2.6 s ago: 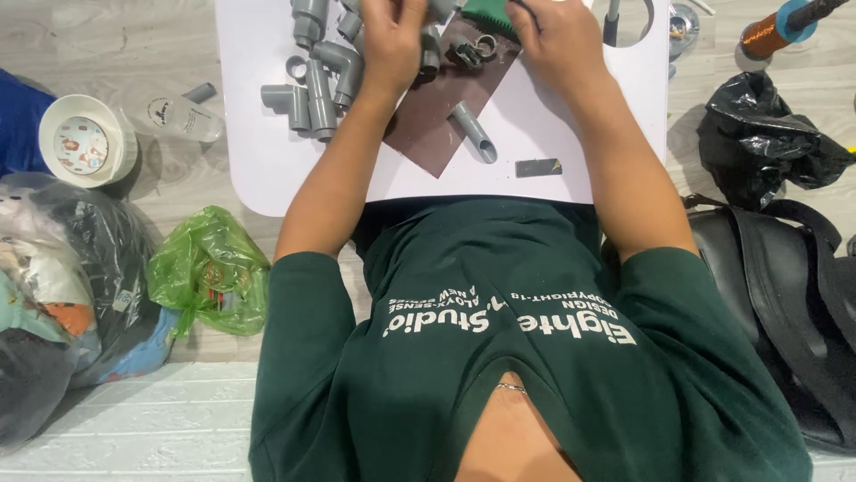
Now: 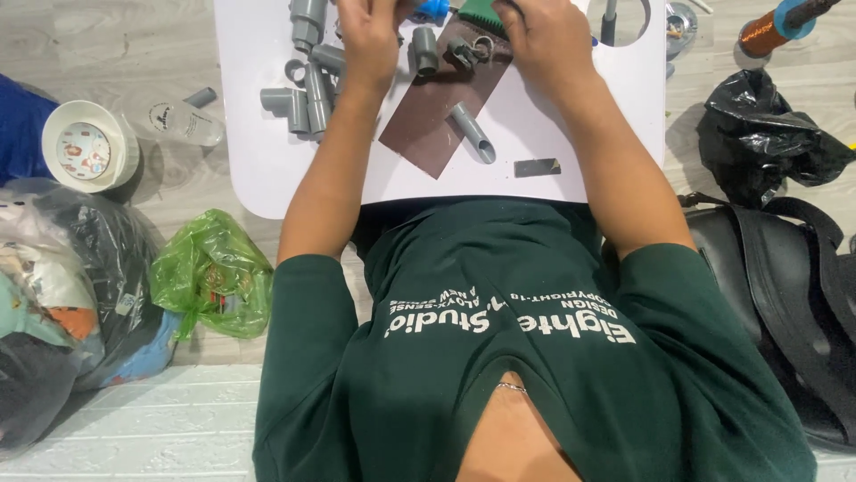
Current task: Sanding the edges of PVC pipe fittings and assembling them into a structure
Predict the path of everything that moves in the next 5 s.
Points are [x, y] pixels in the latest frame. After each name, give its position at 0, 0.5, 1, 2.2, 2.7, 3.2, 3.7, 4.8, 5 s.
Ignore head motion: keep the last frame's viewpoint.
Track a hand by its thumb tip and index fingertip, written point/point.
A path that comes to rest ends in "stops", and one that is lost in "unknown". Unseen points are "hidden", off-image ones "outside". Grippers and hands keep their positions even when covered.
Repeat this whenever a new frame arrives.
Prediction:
right hand: [506, 4]/[509, 6] outside/[529, 36] [507, 1]/[524, 29] [500, 8]/[511, 23] [496, 13]/[532, 47] [505, 10]/[539, 56] [505, 7]/[542, 49] [505, 3]/[543, 47] [509, 1]/[538, 38]

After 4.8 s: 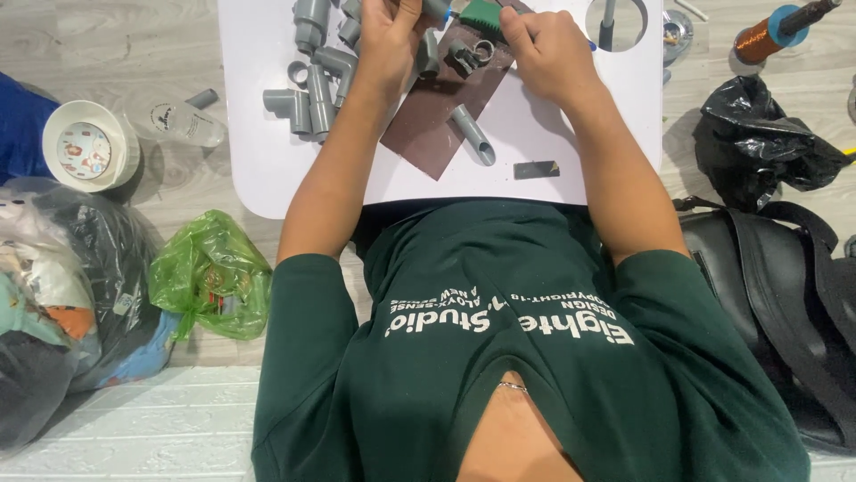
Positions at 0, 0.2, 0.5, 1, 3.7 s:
left hand: outside outside outside outside [434, 9]/outside
right hand: [505, 10]/[542, 54] [509, 8]/[537, 45] [513, 10]/[535, 43] [512, 9]/[527, 35] [523, 6]/[541, 40]

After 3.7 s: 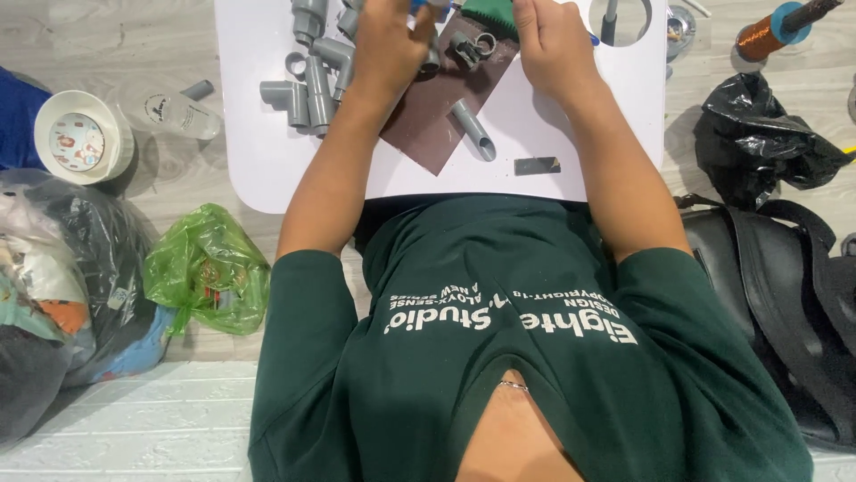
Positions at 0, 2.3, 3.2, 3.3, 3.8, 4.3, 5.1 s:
gray PVC tee fitting: [436, 4] hidden [415, 16] [416, 16] [418, 14] [419, 12] [426, 10]
right hand: outside/[539, 33] [519, 4]/[533, 37] [518, 14]/[513, 47] [517, 16]/[514, 46] [529, 9]/[542, 37] [521, 18]/[528, 43] [518, 20]/[508, 39]

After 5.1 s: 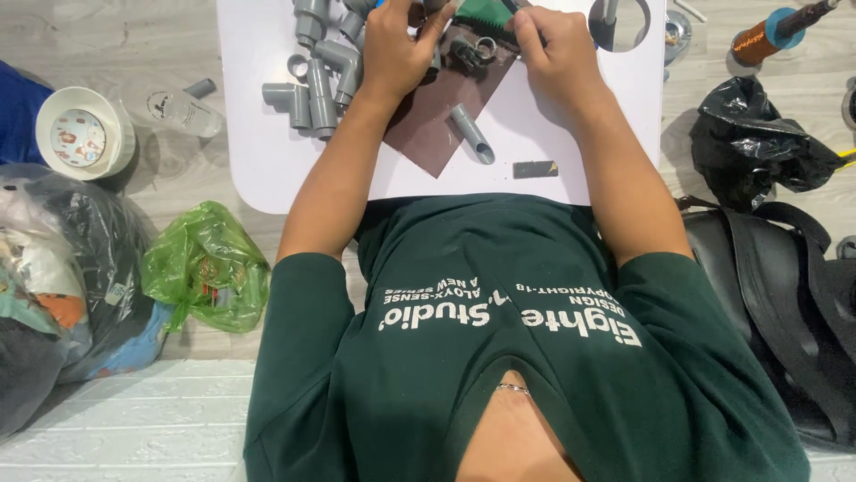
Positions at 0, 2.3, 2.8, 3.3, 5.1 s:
left hand: [452, 10]/outside [455, 6]/outside [450, 1]/outside outside [459, 7]/[444, 6]
right hand: [521, 16]/[510, 36] [519, 2]/[534, 24] [519, 10]/[524, 26] [525, 3]/[524, 13] [515, 8]/[510, 18]

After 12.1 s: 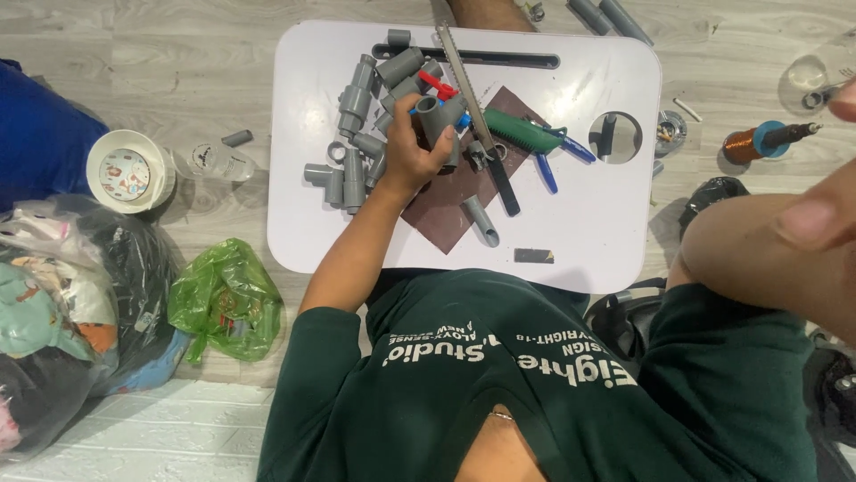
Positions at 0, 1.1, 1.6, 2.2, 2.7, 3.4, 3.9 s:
gray PVC tee fitting: [439, 120] [441, 123] [440, 127] [438, 133] [446, 137] stops
left hand: [449, 129]/[424, 103] [452, 133]/[429, 105] [451, 137]/[428, 110] [450, 145]/[429, 116] [457, 144]/[436, 119] stops

